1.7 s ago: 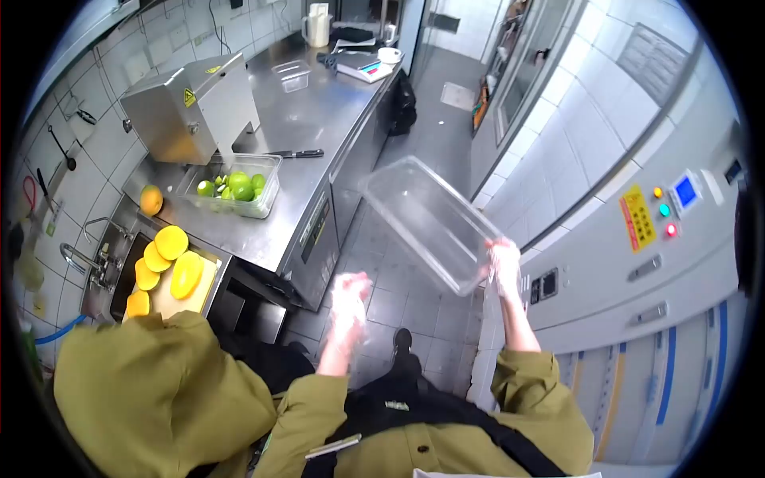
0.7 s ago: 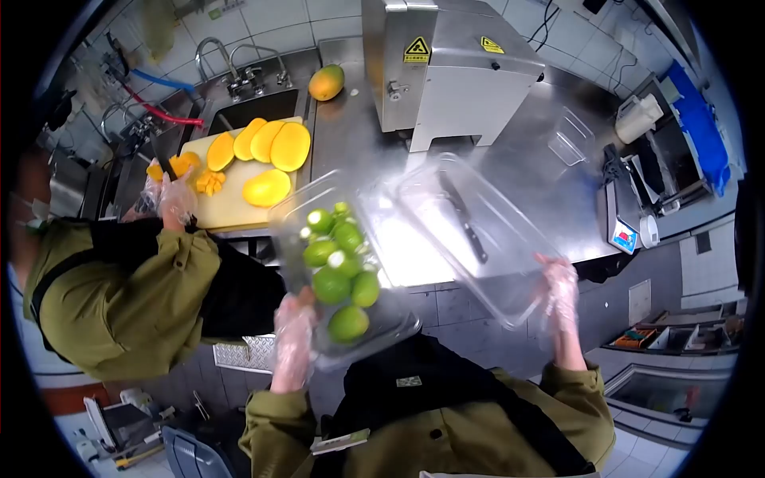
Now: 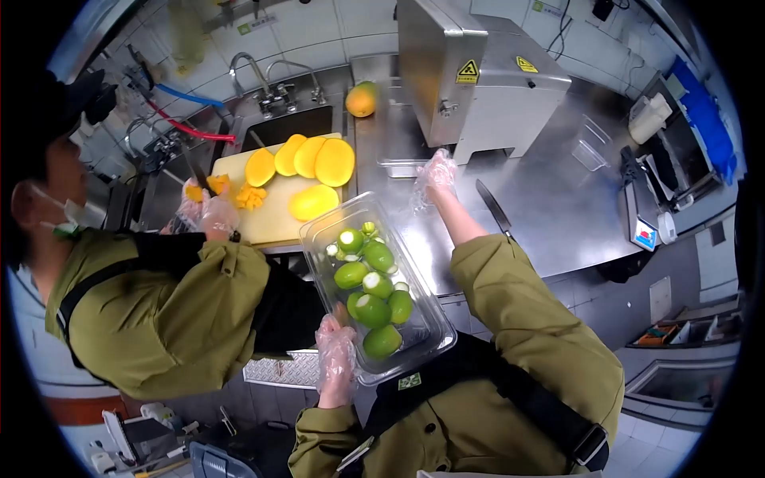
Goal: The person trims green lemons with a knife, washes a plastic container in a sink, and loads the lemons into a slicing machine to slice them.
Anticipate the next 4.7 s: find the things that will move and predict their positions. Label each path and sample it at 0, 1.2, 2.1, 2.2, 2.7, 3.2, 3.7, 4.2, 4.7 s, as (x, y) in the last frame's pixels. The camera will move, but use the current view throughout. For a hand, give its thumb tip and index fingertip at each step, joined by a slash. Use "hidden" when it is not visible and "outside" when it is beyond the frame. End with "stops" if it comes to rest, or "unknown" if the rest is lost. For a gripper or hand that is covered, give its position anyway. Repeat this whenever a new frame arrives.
clear plastic catch container: (404, 137) (401, 153) stops
clear tub of whole green lemons: (375, 287) (424, 241) (433, 248) stops
hinged steel slicer lid: (520, 54) (505, 60) (466, 23) stops
slicer pusher rod with black knob: hidden (557, 85) (557, 85) (557, 85) (565, 96) (573, 97) stops
small clear plastic container: (592, 143) (592, 143) (592, 143) (592, 143) (592, 143) (592, 143) (592, 143) (564, 118) (545, 102)
trimmed green lemon: (350, 240) (350, 240) (398, 187) (413, 156) (501, 50) hidden hidden hidden hidden
left hand: (353, 335)/(341, 334) (447, 272)/(437, 265) (394, 199)/(378, 194) (403, 149)/(389, 155) (500, 66)/(484, 45) (461, 97)/(459, 93) (452, 200)/(446, 201) (568, 174)/(565, 173) (623, 210)/(614, 215)
right hand: (417, 169)/(436, 160) (515, 84)/(512, 65) (534, 19)/(532, 16) (558, 61)/(551, 53) (563, 104)/(560, 98) (573, 102)/(570, 99) (592, 121)/(596, 102) (602, 134)/(604, 127) (645, 220)/(643, 225)

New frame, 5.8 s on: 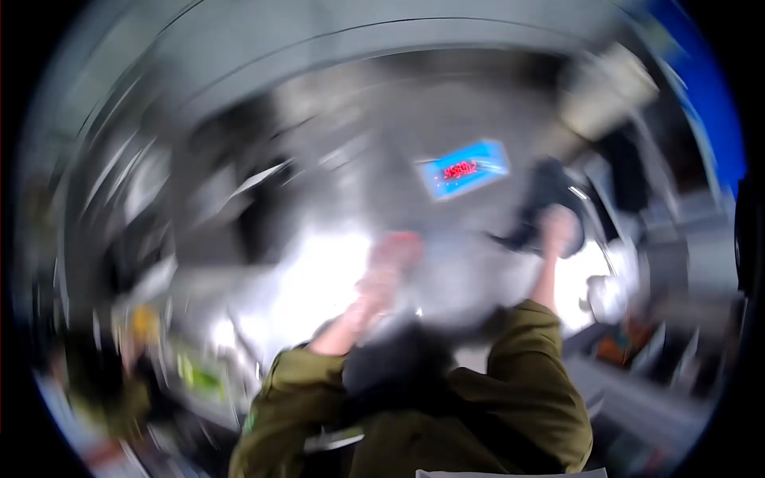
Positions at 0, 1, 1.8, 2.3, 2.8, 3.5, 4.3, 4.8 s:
slicer pusher rod with black knob: hidden (251, 185) (291, 149) (299, 148) (287, 155) (288, 155) (274, 160) (290, 148)
trimmed green lemon: hidden (162, 359) (108, 215) (152, 219) (172, 218) (170, 214) (168, 216) (108, 261)
left hand: (399, 249)/(407, 233) (157, 358)/(162, 350) (115, 213)/(105, 205) (153, 237)/(149, 212) (161, 228)/(161, 213) (160, 225)/(157, 222) (160, 212)/(160, 217) (82, 313)/(85, 313)
right hand: (545, 207)/(550, 208) (234, 206)/(223, 181) (283, 156)/(272, 135) (287, 157)/(301, 150) (280, 161)/(298, 154) (281, 163)/(300, 156) (273, 164)/(294, 157) (167, 90)/(188, 69)

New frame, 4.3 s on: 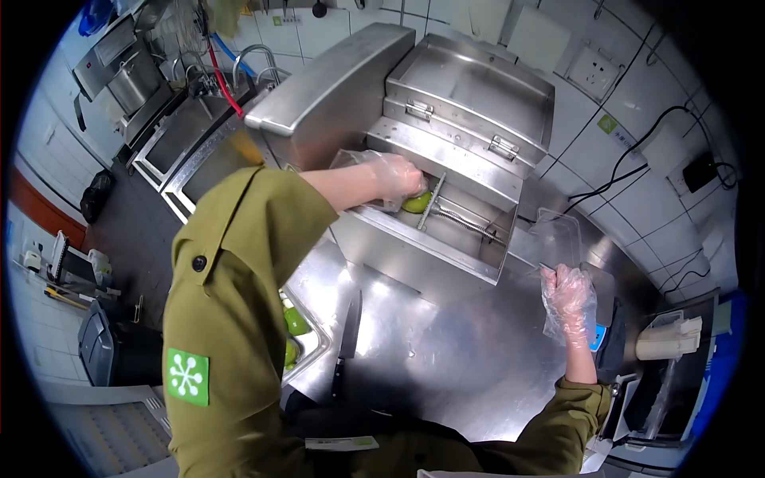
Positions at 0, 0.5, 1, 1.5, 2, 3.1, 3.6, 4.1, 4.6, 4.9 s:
clear plastic catch container: (262, 223) (262, 223) (321, 196) (328, 198) (312, 226) (309, 219) (317, 206) (300, 200) stops
hinged steel slicer lid: (475, 91) (479, 86) (486, 69) (452, 163) (419, 179) stops
slicer pusher rod with black knob: (556, 272) (582, 281) stops
trimmed green lemon: (416, 201) (366, 188) hidden hidden hidden hidden hidden hidden hidden hidden
left hand: (416, 191)/(403, 190) (199, 166)/(203, 170) (284, 198)/(289, 188) (292, 198)/(294, 192) (291, 195)/(294, 192) (292, 193)/(293, 188) (294, 191)/(294, 182) (243, 282)/(249, 279) (260, 291)/(263, 282) (265, 287)/(267, 288)
right hand: (547, 271)/(561, 280) (558, 138)/(560, 132) (598, 125)/(606, 141) (528, 280)/(536, 285) (556, 198)/(563, 175) (549, 132)/(554, 146) (569, 132)/(567, 151) (545, 184)/(544, 173) (484, 218)/(491, 198) (486, 221)/(492, 200)

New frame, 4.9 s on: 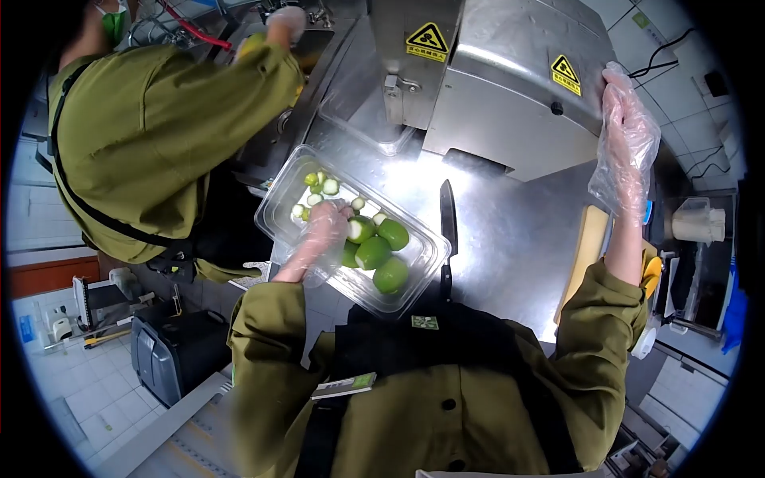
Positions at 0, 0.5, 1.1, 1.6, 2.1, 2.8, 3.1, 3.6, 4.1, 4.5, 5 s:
trimmed green lemon: (333, 225) (337, 227) (348, 215) (340, 198) (306, 134) (325, 84) (309, 71) (259, 55) (251, 47) (251, 57) (254, 52)
left hand: (344, 208)/(345, 209) (360, 234)/(357, 207) (355, 214)/(344, 193) (333, 208)/(333, 171) (288, 135)/(303, 110) (311, 72)/(330, 66) (287, 63)/(309, 52) (233, 51)/(255, 44) (238, 39)/(252, 38) (241, 49)/(247, 45) (241, 49)/(247, 50)
right hand: (612, 94)/(610, 77) (580, 162)/(580, 141) (362, 195)/(352, 194) (353, 186)/(349, 177) (309, 129)/(320, 116) (330, 83)/(344, 73) (317, 69)/(326, 61) (279, 14)/(286, 12) (252, 34)/(252, 46) (249, 45)/(250, 52) (248, 41)/(255, 49)

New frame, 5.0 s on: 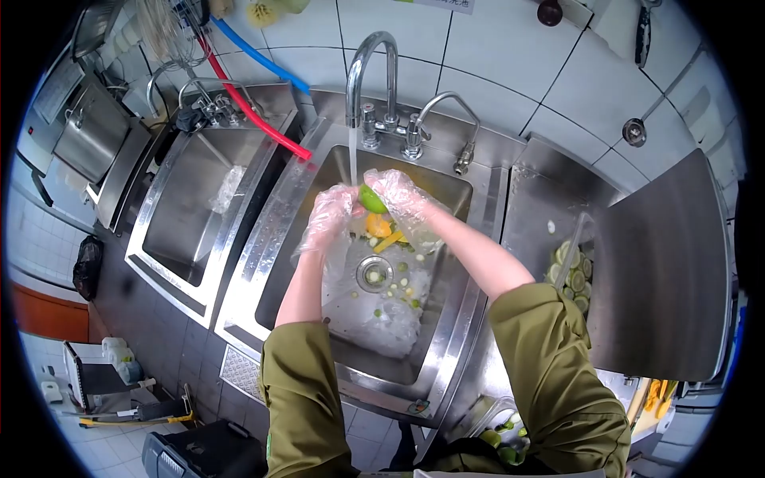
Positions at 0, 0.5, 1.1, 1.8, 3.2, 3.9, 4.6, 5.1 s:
clear plastic catch container: (571, 270) (571, 270) (571, 270) (571, 270) (571, 270) (571, 270) (569, 305) (552, 293)
hinged steel slicer lid: hidden hidden hidden hidden (708, 359) (719, 233) (736, 269) (736, 269)
trimmed green lemon: (373, 198) (372, 197) (365, 196) (371, 207) (462, 292) hidden (523, 323) (501, 326)
left hand: (360, 194)/(363, 194) (360, 195)/(360, 195) (354, 192)/(355, 189) (356, 189)/(369, 189) (466, 289)/(470, 272) unknown
right hand: (367, 178)/(372, 192) (366, 175)/(366, 192) (360, 175)/(362, 185) (375, 183)/(379, 181) (686, 376)/(707, 363) (738, 220)/(730, 208) (571, 372)/(587, 360) (629, 400)/(641, 392)

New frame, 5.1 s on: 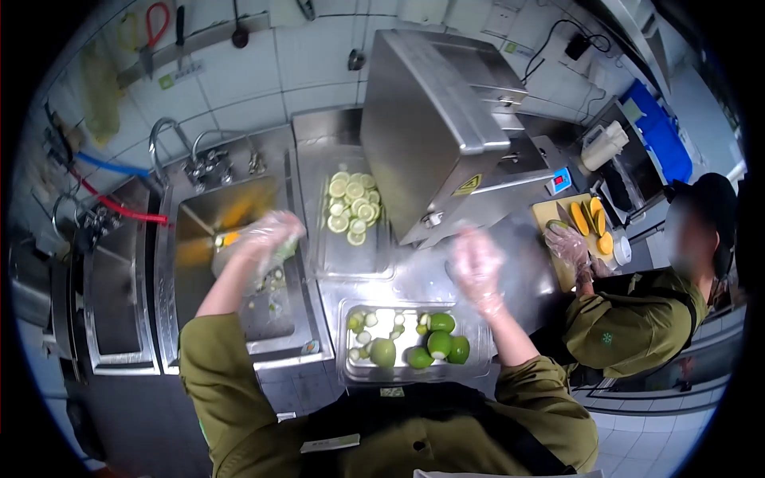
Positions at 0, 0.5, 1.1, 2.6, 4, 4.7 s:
steel slicing machine: (448, 143) (449, 146) (438, 146) (405, 169) stops
trimmed green lemon: (285, 247) (356, 44) (340, 70) (428, 236) (368, 192) (368, 192)
trimmed green lemon: (382, 353) (382, 353) (382, 353) (382, 353) (384, 344) (424, 165)
left hand: (303, 226)/(302, 218) (414, 50)/(425, 30) (359, 44)/(362, 49) (506, 246)/(495, 192) (402, 351)/(377, 341) (439, 178)/(431, 146)
right hand: (457, 242)/(463, 228) (474, 187)/(480, 182) (525, 198)/(537, 191) (521, 167)/(522, 162) (522, 168)/(515, 147) (522, 164)/(527, 159)

